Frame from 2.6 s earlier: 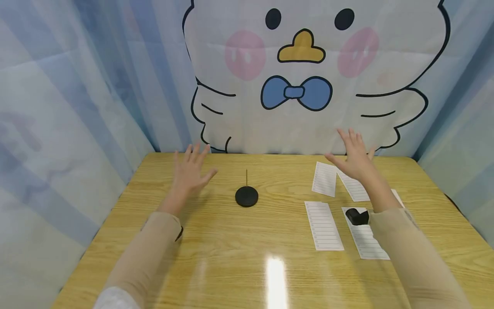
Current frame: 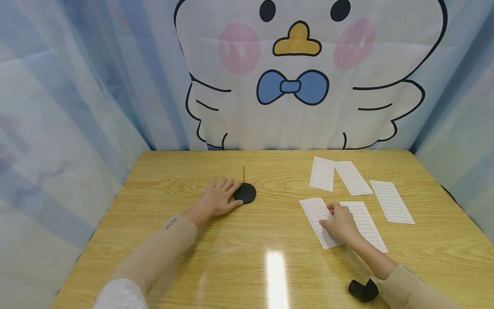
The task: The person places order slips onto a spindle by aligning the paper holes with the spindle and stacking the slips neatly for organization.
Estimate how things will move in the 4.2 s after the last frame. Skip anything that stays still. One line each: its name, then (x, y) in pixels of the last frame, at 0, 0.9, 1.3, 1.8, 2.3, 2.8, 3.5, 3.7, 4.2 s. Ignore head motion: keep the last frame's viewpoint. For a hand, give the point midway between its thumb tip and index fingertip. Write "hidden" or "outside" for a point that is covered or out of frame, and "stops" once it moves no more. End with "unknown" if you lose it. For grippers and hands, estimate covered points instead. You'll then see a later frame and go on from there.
white lined order slip: (321, 223) (321, 221) (320, 220) (314, 214) (294, 202) (276, 196) (260, 186) (256, 184) (252, 182)
right hand: (325, 214) (324, 212) (324, 206) (317, 198) (299, 187) (281, 183) (266, 173) (263, 171) (260, 169)

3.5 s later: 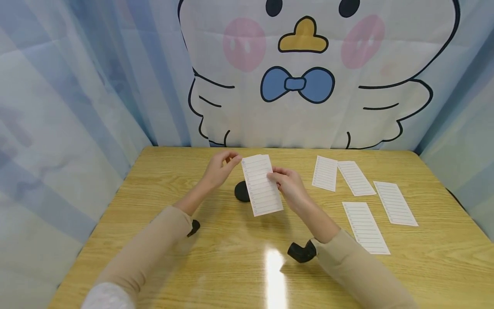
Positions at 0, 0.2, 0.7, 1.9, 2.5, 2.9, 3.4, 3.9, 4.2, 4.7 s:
white lined order slip: (262, 185) (258, 182) (254, 180) (253, 182) (253, 182) (253, 182) (252, 190) (251, 201) stops
left hand: (243, 157) (244, 158) (243, 158) (244, 160) (244, 160) (245, 160) (245, 171) (243, 181) (243, 183) (243, 185)
right hand: (269, 172) (266, 169) (263, 167) (263, 163) (262, 164) (261, 165) (263, 173) (261, 182) (260, 185) (260, 187)

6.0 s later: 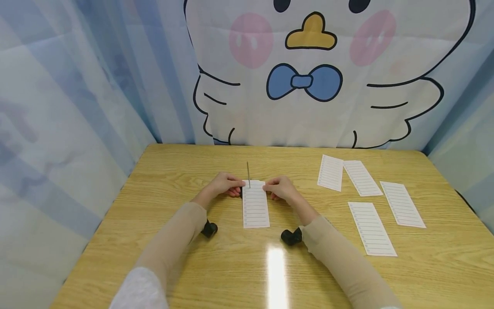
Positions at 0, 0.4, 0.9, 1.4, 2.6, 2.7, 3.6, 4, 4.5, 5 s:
right hand: (265, 187) (276, 182) (311, 180) (351, 190) (375, 211) (374, 212) (370, 216) (370, 218) (369, 217) (367, 212)

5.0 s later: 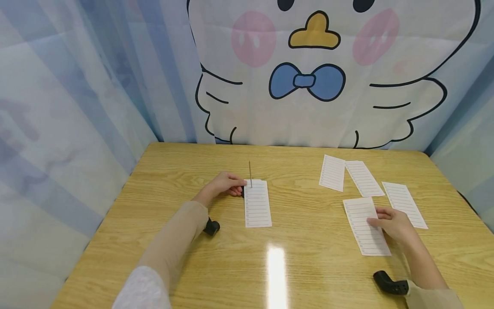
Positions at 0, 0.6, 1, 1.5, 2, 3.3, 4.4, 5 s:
white lined order slip: (367, 227) (358, 221) (348, 213) (320, 198) (298, 186) (260, 178) stops
right hand: (369, 212) (364, 208) (352, 200) (328, 185) (305, 174) (266, 164) stops

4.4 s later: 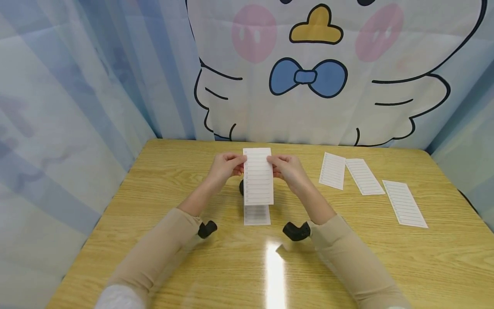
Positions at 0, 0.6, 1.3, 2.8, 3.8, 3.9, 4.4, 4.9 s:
white lined order slip: (258, 176) (257, 176) (258, 177) (257, 187) (254, 200) stops
left hand: (249, 158) (249, 158) (248, 160) (247, 171) (247, 184) stops
right hand: (268, 159) (267, 158) (266, 159) (265, 170) (263, 185) stops

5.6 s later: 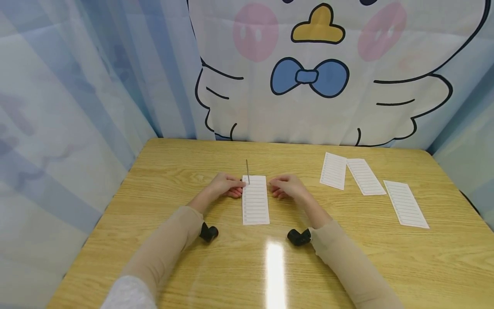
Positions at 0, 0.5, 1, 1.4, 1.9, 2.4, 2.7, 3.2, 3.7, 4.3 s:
white lined order slip: (333, 171) (333, 171) (333, 171) (333, 171) (333, 171) (328, 171) (327, 171) (325, 170) (318, 174) (317, 175)
right hand: (271, 181) (308, 157) (341, 153) (348, 161) (342, 167) (338, 169) (337, 169) (334, 168) (327, 166) (318, 169)

